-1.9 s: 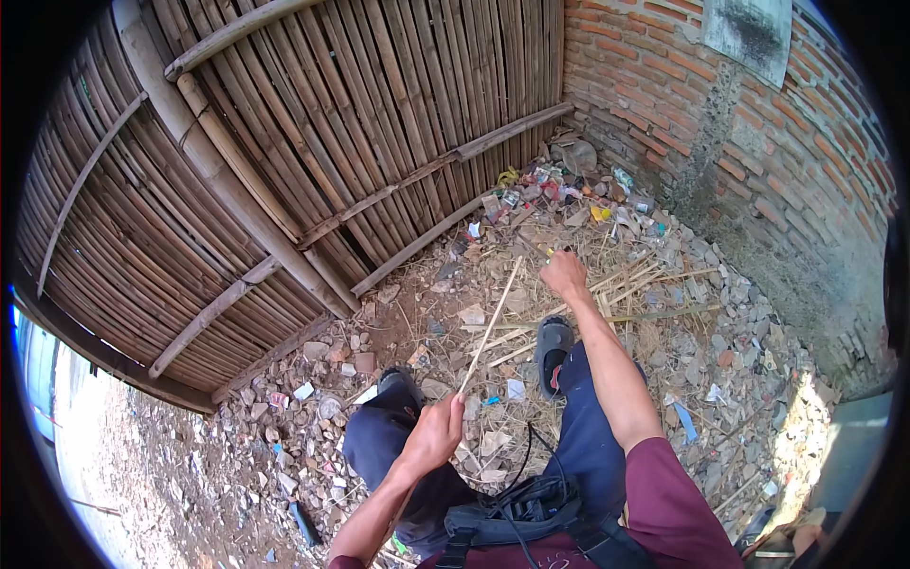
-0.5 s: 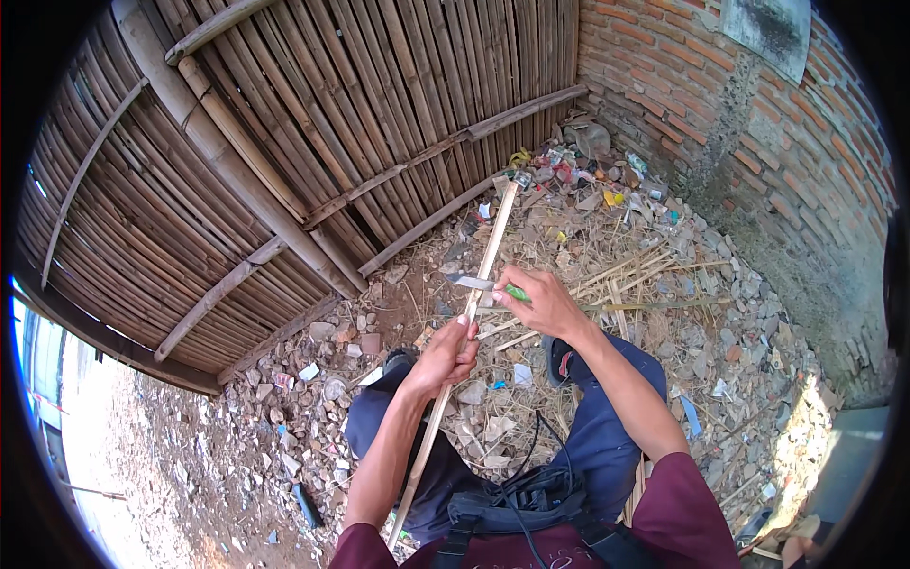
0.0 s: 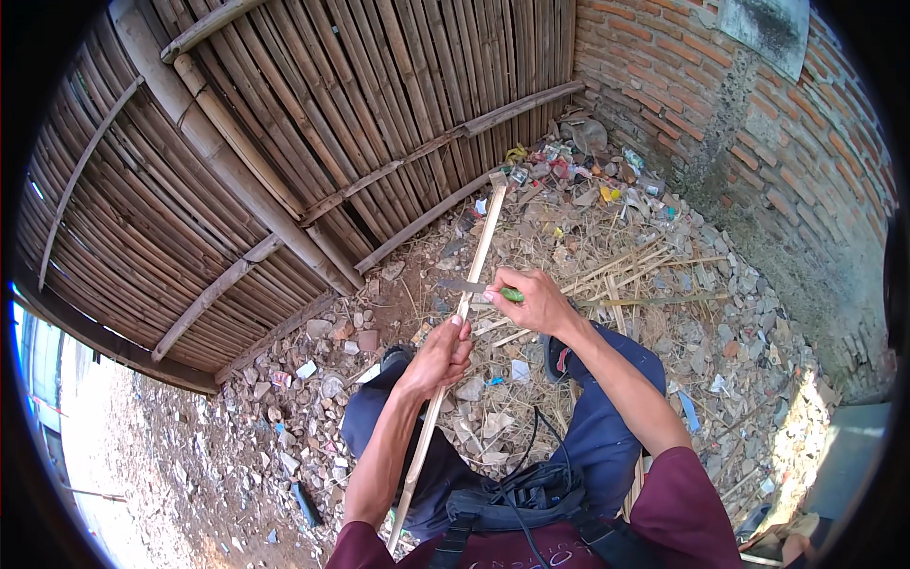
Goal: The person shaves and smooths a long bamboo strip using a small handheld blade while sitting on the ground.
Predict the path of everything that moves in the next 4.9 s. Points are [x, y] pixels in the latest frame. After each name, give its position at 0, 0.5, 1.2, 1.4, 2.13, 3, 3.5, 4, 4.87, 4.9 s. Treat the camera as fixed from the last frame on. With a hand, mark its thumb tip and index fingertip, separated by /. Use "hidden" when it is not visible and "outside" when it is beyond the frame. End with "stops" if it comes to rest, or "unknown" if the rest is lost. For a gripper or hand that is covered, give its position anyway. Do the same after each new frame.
long pale bamboo strip: [455, 334] [459, 346] [456, 345] [456, 347] [436, 379] [404, 369] [449, 365] [482, 345] [581, 386] [582, 382]
small green-handled knife: [488, 290] [529, 243] [495, 294] [494, 296] [588, 218] [702, 325] [733, 350] [716, 336] [826, 451] [831, 461]
left hand: [459, 316]/[466, 339] [463, 333]/[466, 357] [456, 339]/[460, 364] [458, 341]/[460, 366] [435, 378]/[437, 401] [407, 374]/[398, 384] [500, 358]/[472, 361] [514, 346]/[488, 347] [653, 419]/[638, 419] [664, 422]/[649, 420]
right hand: [490, 297]/[498, 292] [525, 250]/[534, 252] [499, 301]/[507, 298] [498, 301]/[506, 298] [589, 216]/[592, 224] [702, 308]/[682, 307] [714, 342]/[703, 321] [693, 331]/[683, 327] [810, 465]/[810, 453] [811, 480]/[810, 469]

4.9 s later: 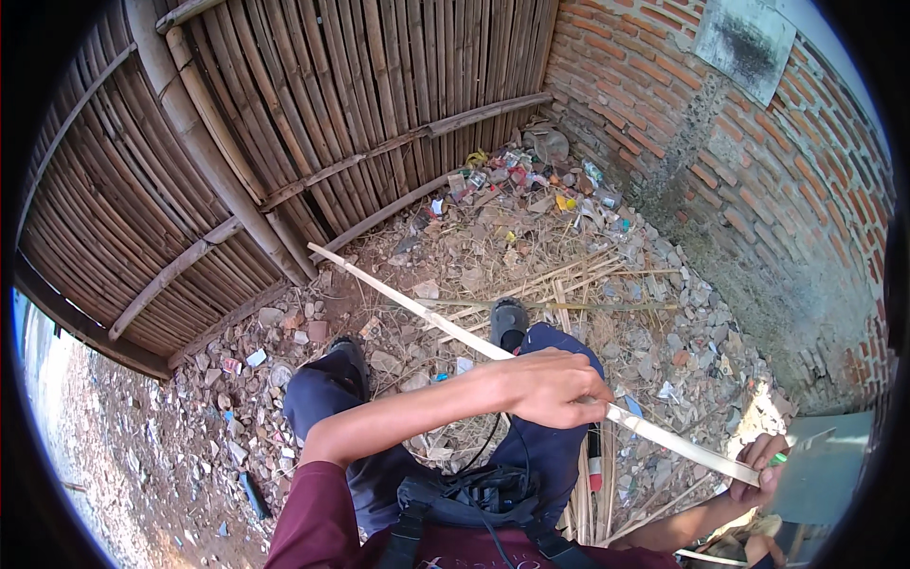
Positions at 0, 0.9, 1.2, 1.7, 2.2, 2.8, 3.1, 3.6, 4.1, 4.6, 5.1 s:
long pale bamboo strip: [519, 367] [555, 317] [490, 319] [488, 307] [496, 298] [502, 296] [509, 299] [520, 307] [522, 305] [525, 303] [532, 310]
small green-handled knife: [786, 454] [598, 424] [506, 382] [528, 381] [509, 393] [512, 392] [513, 379] [518, 353] [528, 343] [531, 340] [548, 353]
left hand: [601, 407]/[586, 407] [513, 312]/[510, 332] [453, 375]/[462, 409] [453, 373]/[450, 394] [452, 360]/[456, 387] [462, 370]/[462, 394] [469, 385]/[470, 402] [482, 411]/[475, 429] [486, 415]/[481, 429] [485, 408]/[481, 419] [510, 403]/[502, 417]
right hand: [765, 473]/[764, 463] [561, 414]/[570, 400] [471, 401]/[478, 385] [498, 397]/[504, 368] [511, 408]/[518, 387] [508, 406]/[517, 384] [504, 394]/[519, 367] [513, 359]/[511, 351] [510, 338]/[512, 339] [511, 333]/[513, 335] [507, 342]/[511, 353]

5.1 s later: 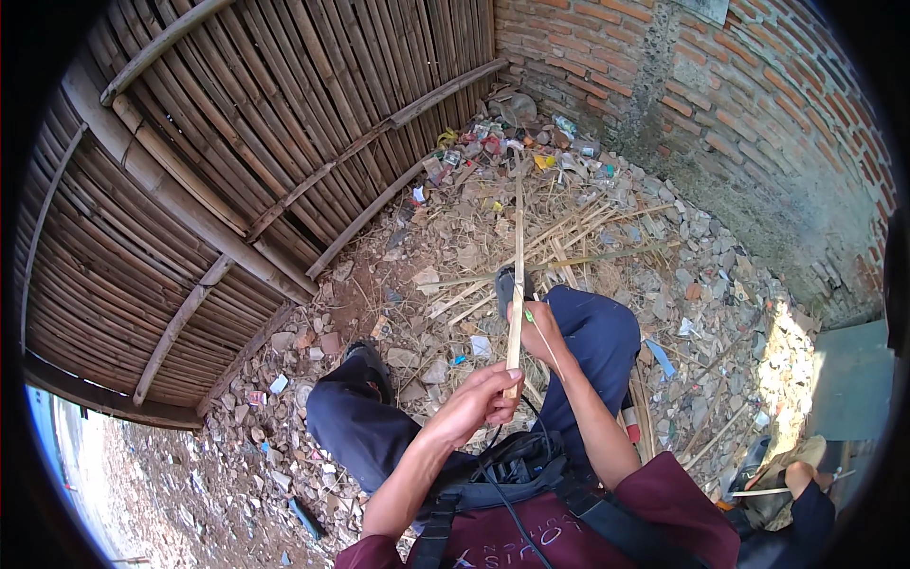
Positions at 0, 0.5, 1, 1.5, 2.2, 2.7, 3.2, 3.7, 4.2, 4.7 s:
long pale bamboo strip: [519, 273] [520, 270] [512, 263] [513, 263] [494, 268] [485, 241] [497, 238] [505, 237] [507, 238] [497, 232]
small green-handled knife: [526, 313] [524, 308] [515, 299] [520, 298] [551, 323] [642, 358] [575, 390] stops
left hand: [518, 372]/[513, 388] [517, 369]/[513, 391] [507, 362]/[505, 385] [510, 361]/[509, 384] [478, 339]/[480, 366] [433, 293]/[439, 327] [437, 289]/[444, 327] [438, 288]/[448, 328] [438, 292]/[452, 332] [445, 289]/[457, 336]
right hand: [508, 311]/[515, 322] [516, 308]/[518, 306] [509, 295]/[515, 296] [518, 295]/[519, 299] [540, 339]/[535, 340] [633, 361]/[635, 364] [572, 393]/[579, 393] [640, 408]/[641, 408] [613, 396]/[613, 401] [602, 394]/[610, 401]

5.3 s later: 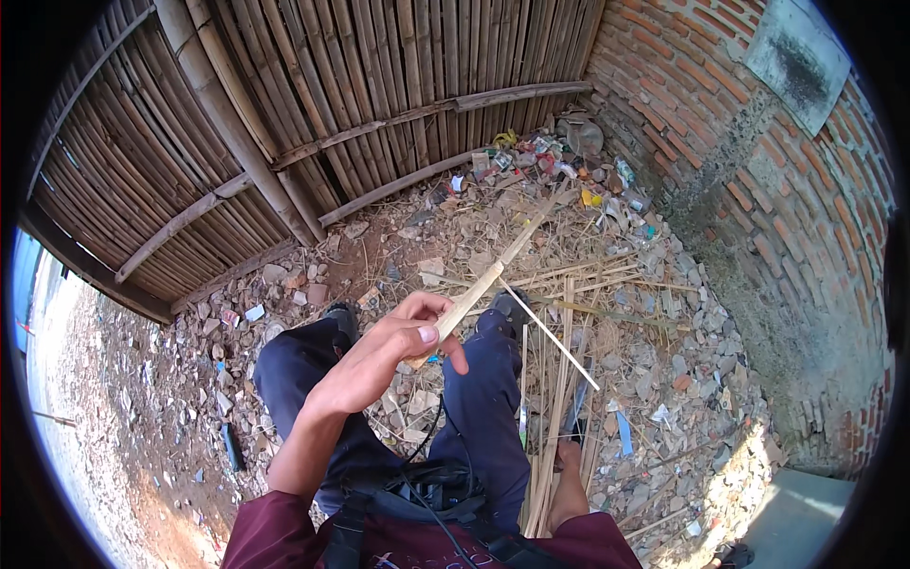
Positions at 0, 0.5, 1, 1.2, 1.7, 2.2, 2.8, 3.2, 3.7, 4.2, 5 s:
long pale bamboo strip: [498, 267] [484, 241] [447, 226] [439, 233] [441, 232] [465, 269] [480, 266] [481, 278] [482, 282] [484, 283] [495, 302]
long dark machete: [577, 398] [597, 399] [648, 397] [633, 350] [499, 364] [451, 255] [437, 249] [470, 246] [458, 251] [476, 244] [519, 254]
left hand: [430, 327]/[456, 359] [394, 283]/[471, 270] [412, 248]/[400, 235] [414, 261]/[390, 255] [421, 271]/[398, 263] [437, 320]/[436, 315] [433, 326]/[435, 321] [443, 340]/[434, 341] [449, 354]/[438, 353] [436, 352]/[430, 354] [455, 389]/[432, 397]
right hand: [561, 432]/[564, 445] [594, 435]/[586, 444] [648, 427]/[661, 434] [632, 425]/[632, 427] [553, 442]/[565, 439] [506, 371]/[529, 372] [501, 355]/[519, 350] [505, 350]/[520, 343] [506, 362]/[524, 354] [507, 349]/[523, 354] [529, 338]/[538, 337]

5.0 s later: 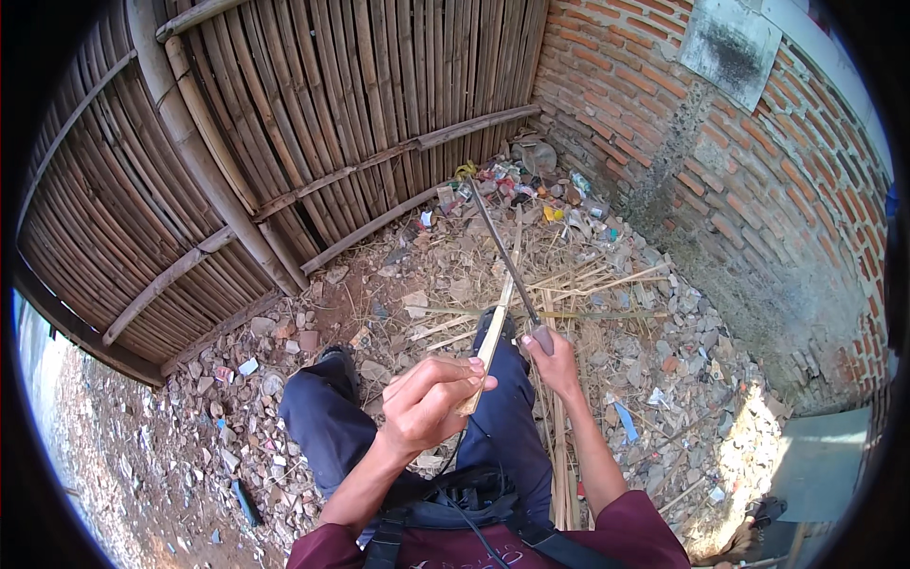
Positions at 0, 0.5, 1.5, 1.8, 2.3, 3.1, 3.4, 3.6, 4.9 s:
long pale bamboo strip: [505, 299] [498, 286] [488, 293] [488, 299] [486, 304] [414, 341] [433, 353] [443, 371] [513, 318]
long dark machete: [509, 265] [493, 268] [482, 261] [482, 263] [483, 264] [493, 275] [510, 254] [514, 233] [571, 199]
left hand: [483, 378]/[469, 383] [486, 381]/[469, 365] [445, 428]/[448, 378] [448, 428]/[449, 381] [402, 444]/[427, 394] [253, 502]/[316, 445] [280, 537]/[333, 468] [308, 559]/[347, 496] [400, 472]/[381, 402]
right hand: [526, 341]/[533, 339] [521, 349]/[527, 338] [523, 361]/[518, 346] [523, 357]/[532, 335] [521, 328]/[530, 323] [526, 331]/[539, 331] [518, 315]/[525, 322] [506, 287]/[503, 294] [524, 280]/[536, 286]

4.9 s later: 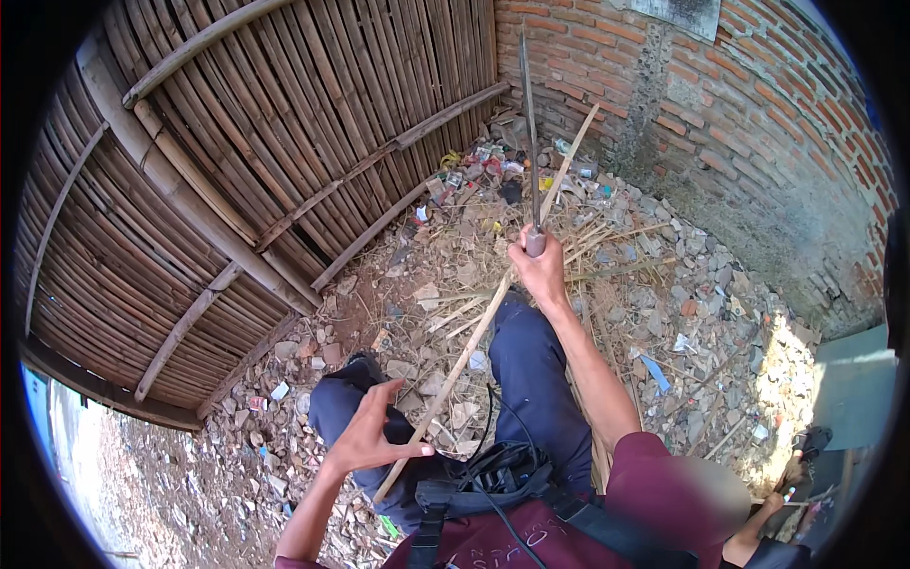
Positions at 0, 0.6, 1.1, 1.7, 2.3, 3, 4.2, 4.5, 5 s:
long pale bamboo strip: [505, 284] [498, 315] [487, 290] [525, 226] [524, 204] [519, 219] [506, 187] [468, 181] [453, 184]
long dark machete: [533, 156] [565, 189] [557, 225] [450, 287] [422, 310] [477, 213] [489, 150] [403, 167] [378, 265]
left hand: [425, 457]/[395, 393] [451, 409]/[441, 409] [431, 395]/[431, 406] [411, 416]/[410, 414] [424, 402]/[422, 405] [424, 408]/[418, 408] [387, 400]/[384, 386] [408, 343]/[406, 340] [398, 346]/[404, 355]
right hand: [507, 245]/[519, 248] [560, 266]/[562, 272] [574, 296]/[583, 299] [540, 308]/[544, 298] [524, 318]/[525, 308] [541, 276]/[543, 263] [459, 250]/[457, 263] [418, 271]/[421, 281] [478, 286]/[467, 270]

